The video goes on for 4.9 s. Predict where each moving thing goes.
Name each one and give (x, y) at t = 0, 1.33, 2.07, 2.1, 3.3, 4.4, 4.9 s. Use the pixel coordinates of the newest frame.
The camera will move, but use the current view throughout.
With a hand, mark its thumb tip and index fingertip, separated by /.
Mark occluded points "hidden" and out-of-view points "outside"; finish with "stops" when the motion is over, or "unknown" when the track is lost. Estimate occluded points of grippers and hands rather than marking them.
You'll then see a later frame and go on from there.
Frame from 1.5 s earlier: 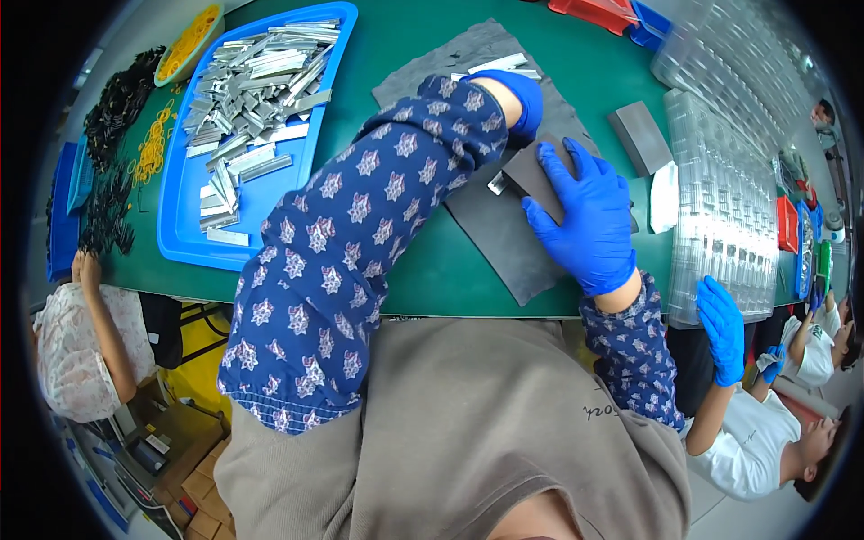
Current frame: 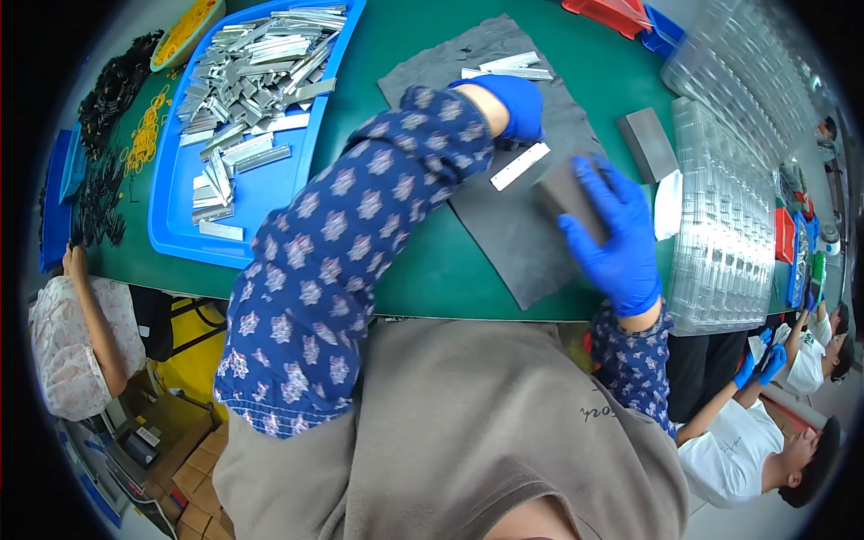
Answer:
dark grey sanding block: (575, 197) (584, 158) (619, 159) (616, 158) (567, 178) (560, 172) (574, 156)
left hand: (545, 140)/(525, 132) (509, 197)/(495, 179) (503, 198)/(493, 184) (503, 197)/(493, 183) (511, 198)/(499, 178) stops
right hand: (571, 224)/(584, 168) (571, 176)/(578, 130) (615, 163)/(639, 130) (610, 164)/(635, 127) (565, 208)/(552, 156) (559, 190)/(559, 142) (568, 175)/(569, 130)

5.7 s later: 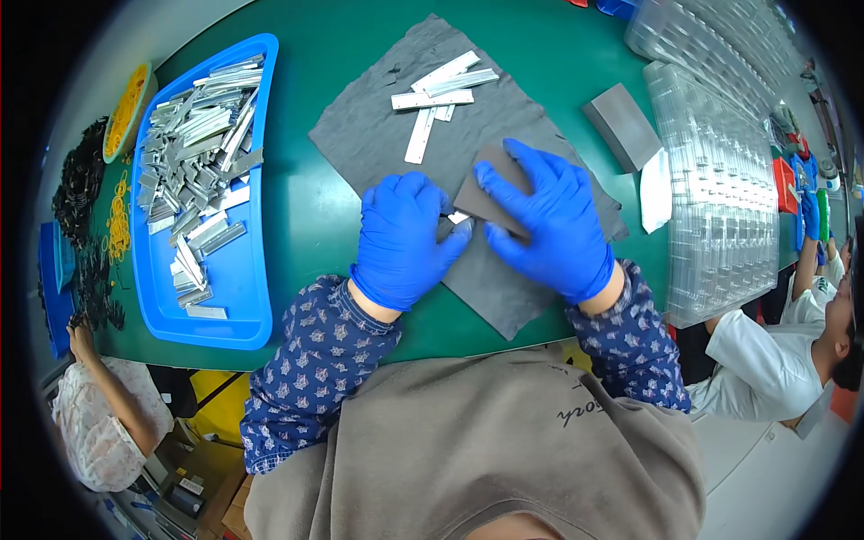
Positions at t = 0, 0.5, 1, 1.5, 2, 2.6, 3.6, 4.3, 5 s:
dark grey sanding block: (499, 192) (563, 138) (568, 139) (556, 141) (492, 191) (551, 141) (542, 142) (510, 145) (511, 128)
flat silver metal strip: (467, 211) (487, 206) (486, 202) (484, 202) (461, 208) (468, 174) stops
left hand: (460, 227)/(446, 212) (453, 222)/(449, 216) (454, 221)/(444, 216) (455, 224)/(445, 216) (461, 221)/(443, 221) (457, 220)/(447, 190) (443, 204)/(436, 195) (443, 205)/(435, 201) (444, 206)/(435, 204)
right hand: (515, 204)/(502, 148) (559, 159)/(565, 109) (562, 156)/(571, 107) (553, 163)/(561, 112) (492, 225)/(474, 166) (544, 163)/(554, 110) (539, 166)/(546, 112) (493, 171)/(490, 115) (493, 161)/(494, 104)

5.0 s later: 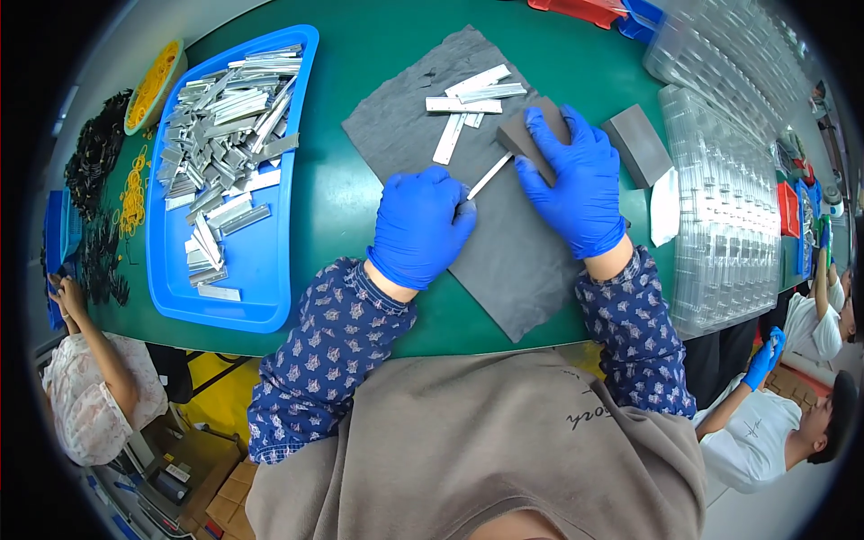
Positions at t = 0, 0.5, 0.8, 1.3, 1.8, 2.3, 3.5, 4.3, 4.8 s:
dark grey sanding block: (537, 139) (569, 133) (573, 130) (574, 135) (538, 147) (576, 133) (580, 138) (534, 162) (561, 145)
flat silver metal strip: (491, 174) (490, 170) (492, 171) (506, 163) (500, 171) (505, 168) (497, 164) stops
left hand: (468, 207)/(460, 205) (467, 207)/(457, 203) (459, 162)/(491, 142) (489, 182)/(469, 180) (483, 193)/(465, 191) (484, 195)/(468, 192) (471, 200)/(461, 174) (472, 193)/(456, 183) (471, 194)/(455, 184)
right hand: (518, 169)/(523, 115) (555, 147)/(571, 100) (562, 149)/(585, 100) (563, 149)/(588, 100) (524, 171)/(533, 115) (553, 150)/(565, 103) (571, 151)/(590, 106) (530, 186)/(528, 135) (548, 167)/(550, 120)

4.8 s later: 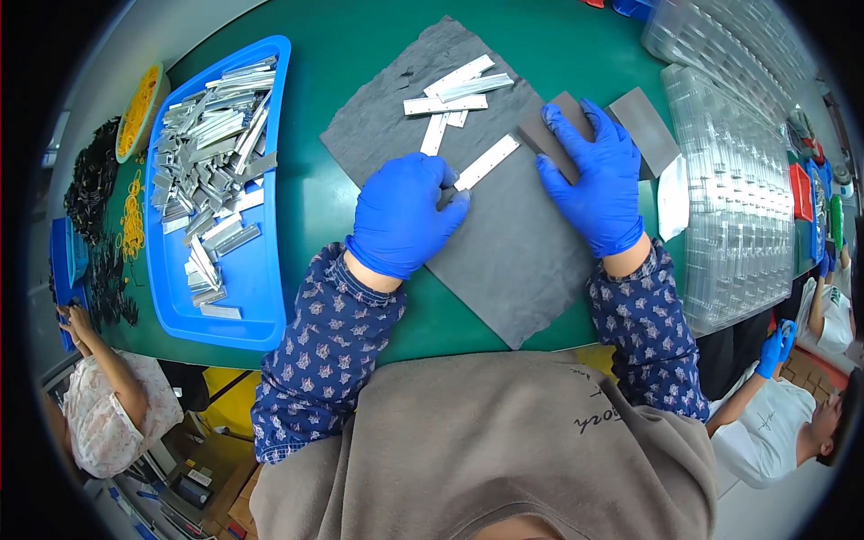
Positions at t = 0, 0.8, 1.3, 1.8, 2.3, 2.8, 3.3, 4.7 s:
dark grey sanding block: (558, 136) (566, 132) (524, 155) (557, 135) (562, 137) (559, 138) (557, 134) (515, 153)
flat silver metal strip: (486, 162) (480, 154) (479, 156) (420, 77) stops
flat silver metal strip: hidden hidden hidden hidden hidden (209, 271) (481, 215) (479, 180)
left hand: (463, 196)/(446, 186) (457, 187)/(443, 187) (455, 188)/(444, 186) (382, 137)/(380, 105) (224, 272)/(218, 253) (215, 274)/(211, 253) (476, 227)/(474, 200) (472, 213)/(450, 205)
right hand: (545, 161)/(544, 111) (554, 155)/(567, 101) (525, 176)/(525, 117) (547, 159)/(561, 101) (559, 155)/(565, 98) (556, 156)/(560, 102) (550, 152)/(562, 97) (508, 181)/(502, 123)

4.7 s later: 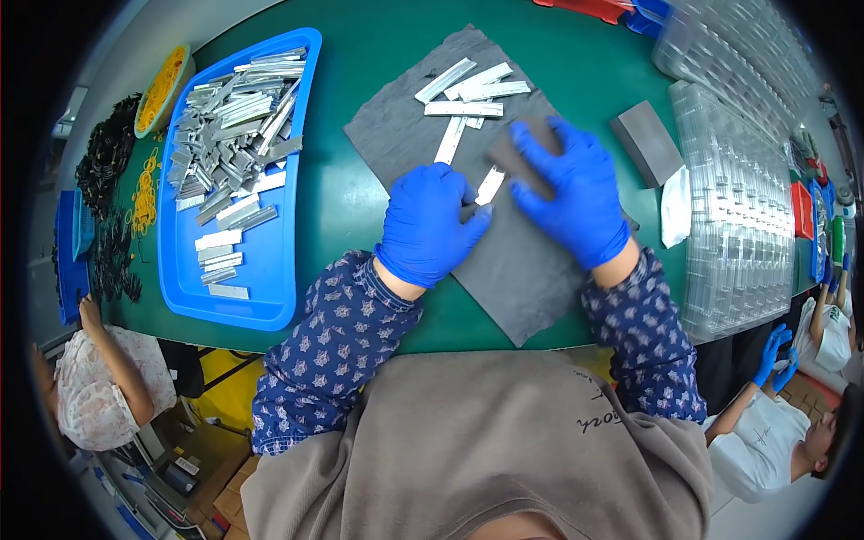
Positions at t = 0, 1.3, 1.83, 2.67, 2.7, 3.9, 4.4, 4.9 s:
dark grey sanding block: (528, 157) (582, 131) (572, 131) (522, 171) (531, 163) (546, 173) (558, 157) (524, 186)
flat silver metal strip: (493, 180) (508, 191) (512, 181) (497, 187) (498, 184) (504, 184) (508, 180) (490, 199)
left hand: (484, 211)/(464, 202) (489, 235)/(476, 220) (492, 188)/(499, 165) (485, 216)/(469, 204) stops
right hand: (519, 183)/(517, 128) (570, 150)/(587, 101) (567, 153)/(583, 104) (510, 204)/(508, 148) (524, 190)/(525, 134) (535, 194)/(531, 140) (546, 182)/(545, 128) (523, 206)/(518, 153)

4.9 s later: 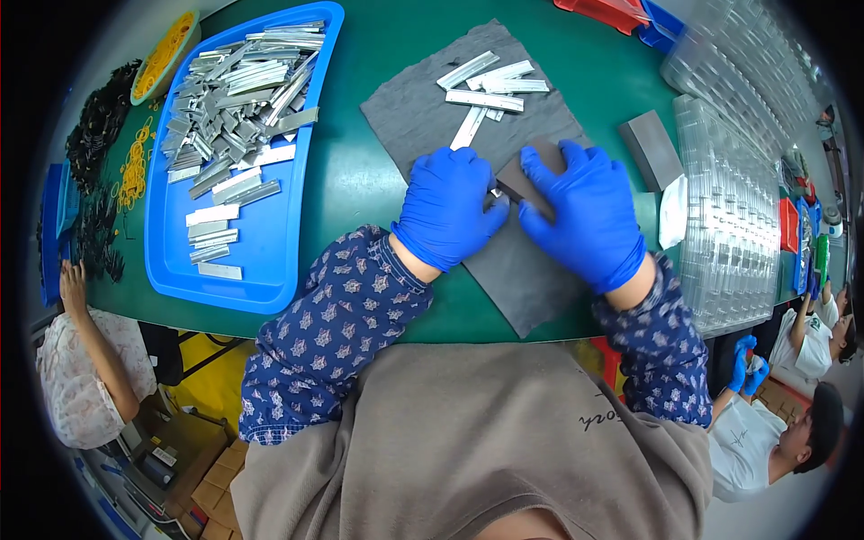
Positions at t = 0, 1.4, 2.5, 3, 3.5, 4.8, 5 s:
dark grey sanding block: (537, 180) (564, 164) (546, 182) (509, 220) (524, 236) (561, 167) (545, 179)
flat silver metal strip: (499, 190) (526, 179) (518, 180) (522, 166) (518, 168) (515, 188) (514, 191)
left hand: (501, 203)/(485, 189) (509, 133)/(505, 124) (533, 130)/(524, 112) (537, 135)/(525, 112) (534, 137)/(519, 123) unknown
right hand: (535, 199)/(534, 147) (559, 186)/(561, 131) (540, 207)/(541, 152) (514, 241)/(512, 184) (529, 266)/(518, 204) (551, 185)/(553, 137) (548, 188)/(553, 142)

